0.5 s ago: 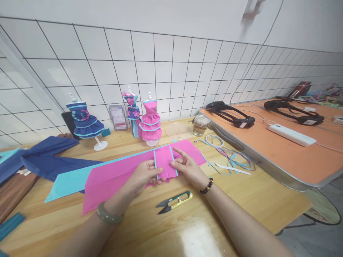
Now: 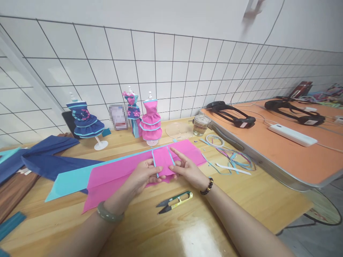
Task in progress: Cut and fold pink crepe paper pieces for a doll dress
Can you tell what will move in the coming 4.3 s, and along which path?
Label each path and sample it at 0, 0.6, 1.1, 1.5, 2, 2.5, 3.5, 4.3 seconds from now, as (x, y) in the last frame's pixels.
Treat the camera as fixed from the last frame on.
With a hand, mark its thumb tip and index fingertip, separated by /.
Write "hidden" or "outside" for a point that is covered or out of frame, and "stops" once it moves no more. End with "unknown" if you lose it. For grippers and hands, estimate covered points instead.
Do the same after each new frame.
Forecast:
small pink crepe paper piece with blue trim: (163, 161) (163, 162) (164, 162) (169, 170) (167, 176) stops
left hand: (165, 168)/(165, 164) (161, 168)/(159, 164) (161, 167)/(163, 165) (158, 155)/(159, 149) (167, 165)/(168, 162) (167, 167)/(167, 163) (167, 165)/(167, 163) (164, 163)/(164, 164)
right hand: (171, 167)/(171, 148) (168, 174)/(164, 163) (171, 167)/(166, 165) (177, 159)/(177, 166) (172, 162)/(171, 167) (170, 166)/(168, 167) (171, 164)/(169, 168) (172, 164)/(168, 163)

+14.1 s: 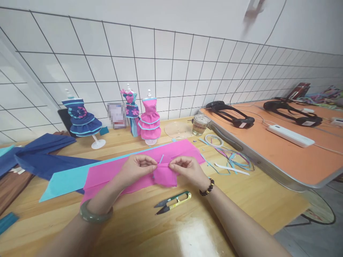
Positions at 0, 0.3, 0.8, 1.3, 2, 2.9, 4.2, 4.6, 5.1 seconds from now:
right hand: (170, 166)/(170, 166) (171, 166)/(170, 165) (170, 166)/(168, 162) (169, 166)/(168, 162) (169, 165)/(168, 161) (169, 167)/(167, 162) (170, 165)/(168, 162) (170, 165)/(169, 164) (168, 169)/(166, 160)

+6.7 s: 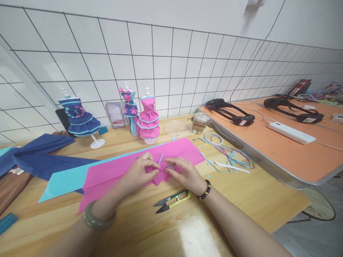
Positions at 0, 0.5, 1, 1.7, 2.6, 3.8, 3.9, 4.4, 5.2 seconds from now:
small pink crepe paper piece with blue trim: (161, 174) (163, 171) (164, 168) (164, 169) (163, 163) (163, 161) (163, 161) (164, 159) (162, 166)
left hand: (160, 170)/(163, 171) (161, 171)/(166, 174) (161, 168)/(163, 155) (158, 163)/(159, 150) (158, 165)/(161, 155) (161, 168)/(163, 150) (160, 168)/(162, 149) (162, 166)/(158, 144) (160, 168)/(162, 157)
right hand: (167, 170)/(163, 160) (164, 173)/(159, 164) (170, 165)/(166, 155) (171, 164)/(169, 154) (171, 178)/(163, 175) (164, 181)/(158, 181) (165, 180)/(159, 181) (166, 178)/(160, 176) (172, 166)/(166, 166)

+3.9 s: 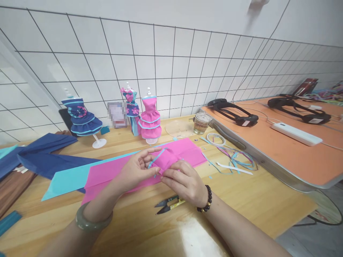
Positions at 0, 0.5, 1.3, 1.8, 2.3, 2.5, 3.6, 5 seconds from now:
small pink crepe paper piece with blue trim: (164, 161) (166, 159) (164, 167) (165, 171) stops
left hand: (162, 169)/(164, 149) (163, 166)/(160, 145) (161, 168)/(164, 157) (164, 168)/(162, 164) (163, 165)/(163, 161) (163, 165)/(161, 163) (163, 163)/(160, 155) (160, 164)/(159, 153)
right hand: (166, 181)/(160, 181) (167, 179)/(161, 177) (174, 167)/(167, 167) (169, 168)/(169, 159) (170, 165)/(170, 157) (171, 165)/(170, 157) (168, 166)/(169, 157) (172, 164)/(170, 155)

